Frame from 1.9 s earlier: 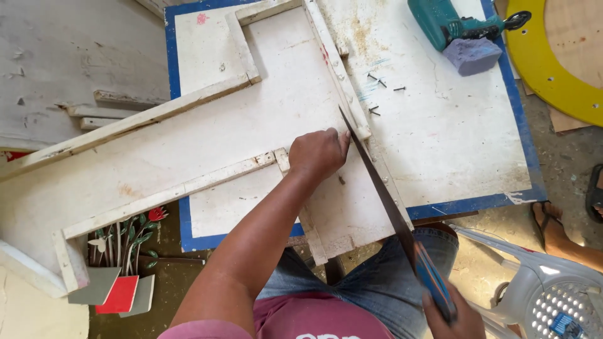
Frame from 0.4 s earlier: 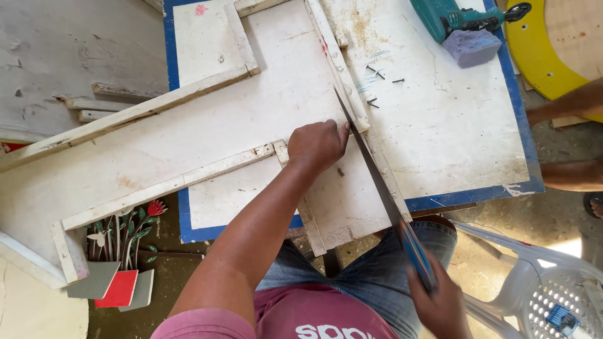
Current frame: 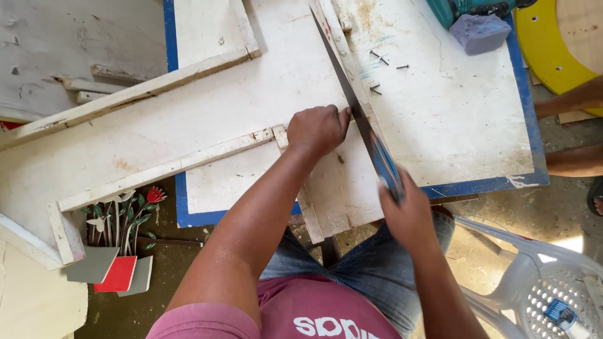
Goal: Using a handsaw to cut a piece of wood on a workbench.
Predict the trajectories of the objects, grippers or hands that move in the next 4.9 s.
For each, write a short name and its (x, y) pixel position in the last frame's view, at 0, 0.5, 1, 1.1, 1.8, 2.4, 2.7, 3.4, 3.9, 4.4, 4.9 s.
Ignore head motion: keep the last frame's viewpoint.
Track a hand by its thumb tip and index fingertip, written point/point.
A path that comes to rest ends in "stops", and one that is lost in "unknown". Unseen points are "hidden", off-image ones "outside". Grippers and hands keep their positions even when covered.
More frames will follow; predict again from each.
left hand: (347, 109)/(332, 123) (348, 106)/(331, 123) (351, 116)/(333, 129) (348, 110)/(329, 126) (350, 111)/(328, 135) (348, 112)/(327, 136) (349, 111)/(327, 135) (348, 111)/(328, 135) (347, 112)/(326, 136) (344, 110)/(327, 130) (345, 111)/(329, 130)
right hand: (380, 186)/(384, 166) (370, 169)/(376, 149) (368, 164)/(375, 142) (369, 156)/(373, 133) (405, 266)/(413, 239) (388, 230)/(394, 211) (399, 256)/(410, 232) (395, 244)/(404, 225) (393, 245)/(398, 222) (367, 162)/(374, 137) (382, 243)/(389, 217)

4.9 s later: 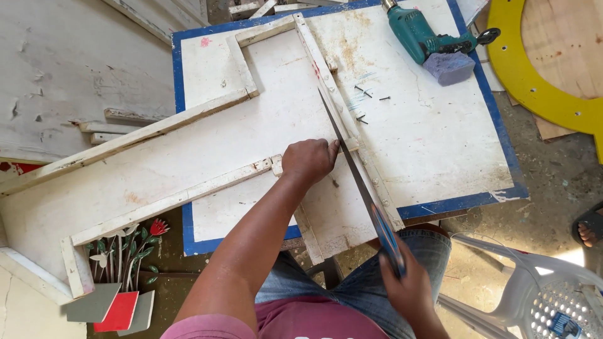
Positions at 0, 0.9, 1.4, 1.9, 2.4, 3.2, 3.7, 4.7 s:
right hand: (378, 261)/(384, 236) (362, 209)/(371, 185) (401, 299)/(410, 282) (361, 207)/(366, 186) (360, 204)/(366, 185) (351, 184)/(366, 165) (397, 302)/(410, 277) (353, 177)/(358, 156)

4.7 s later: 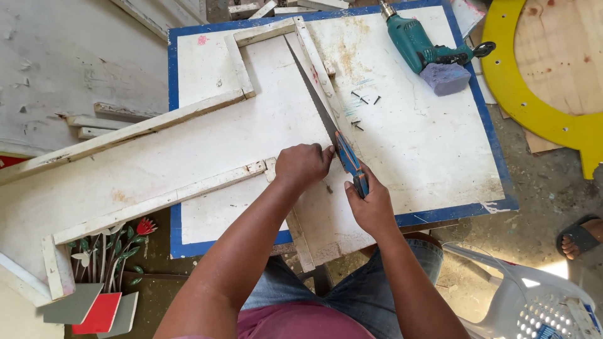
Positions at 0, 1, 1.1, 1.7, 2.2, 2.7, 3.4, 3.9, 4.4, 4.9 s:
right hand: (350, 184)/(356, 162) (346, 186)/(350, 156) (347, 184)/(350, 156) (373, 261)/(380, 232) (351, 190)/(360, 168) (389, 287)/(398, 262) (371, 238)/(378, 211) (401, 305)/(410, 281) (381, 259)/(390, 233) (351, 190)/(358, 166)

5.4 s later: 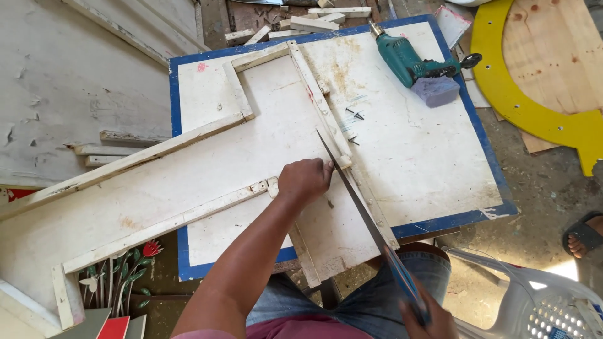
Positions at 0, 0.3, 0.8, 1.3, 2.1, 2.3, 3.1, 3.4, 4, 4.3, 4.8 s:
right hand: (401, 300)/(403, 271) (355, 220)/(358, 193) (389, 285)/(396, 261) (393, 290)/(398, 263) (389, 283)/(398, 256) (407, 308)/(419, 287) (400, 296)/(408, 277) (352, 215)/(355, 189) (387, 264)/(396, 240) (392, 276)/(395, 245) (400, 293)/(404, 261)

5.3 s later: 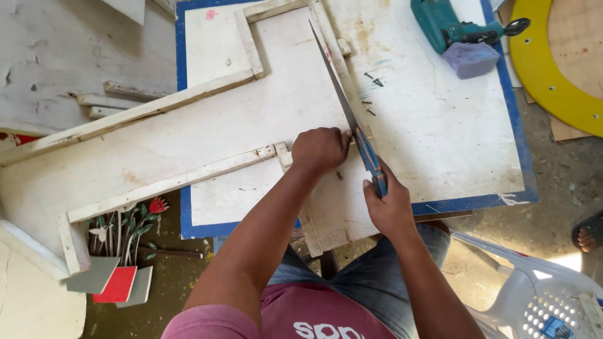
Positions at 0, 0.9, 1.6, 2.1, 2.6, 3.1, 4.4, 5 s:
right hand: (367, 183)/(373, 159) (374, 212)/(383, 188) (362, 179)/(371, 158) (393, 246)/(402, 226) (419, 301)/(427, 279) (362, 174)/(373, 152) (391, 249)/(397, 228) (412, 293)/(422, 278)

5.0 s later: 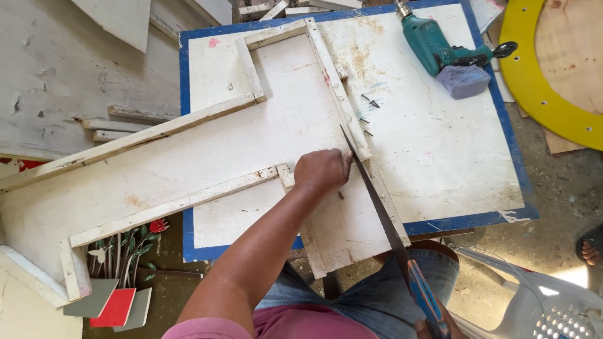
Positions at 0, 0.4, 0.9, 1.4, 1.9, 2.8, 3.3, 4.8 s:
right hand: (417, 313)/(426, 298) (364, 190)/(370, 168) (404, 289)/(415, 273) (400, 279)/(408, 253) (369, 204)/(376, 179) (368, 208)/(374, 183) (400, 272)/(407, 261) (401, 295)/(407, 283)

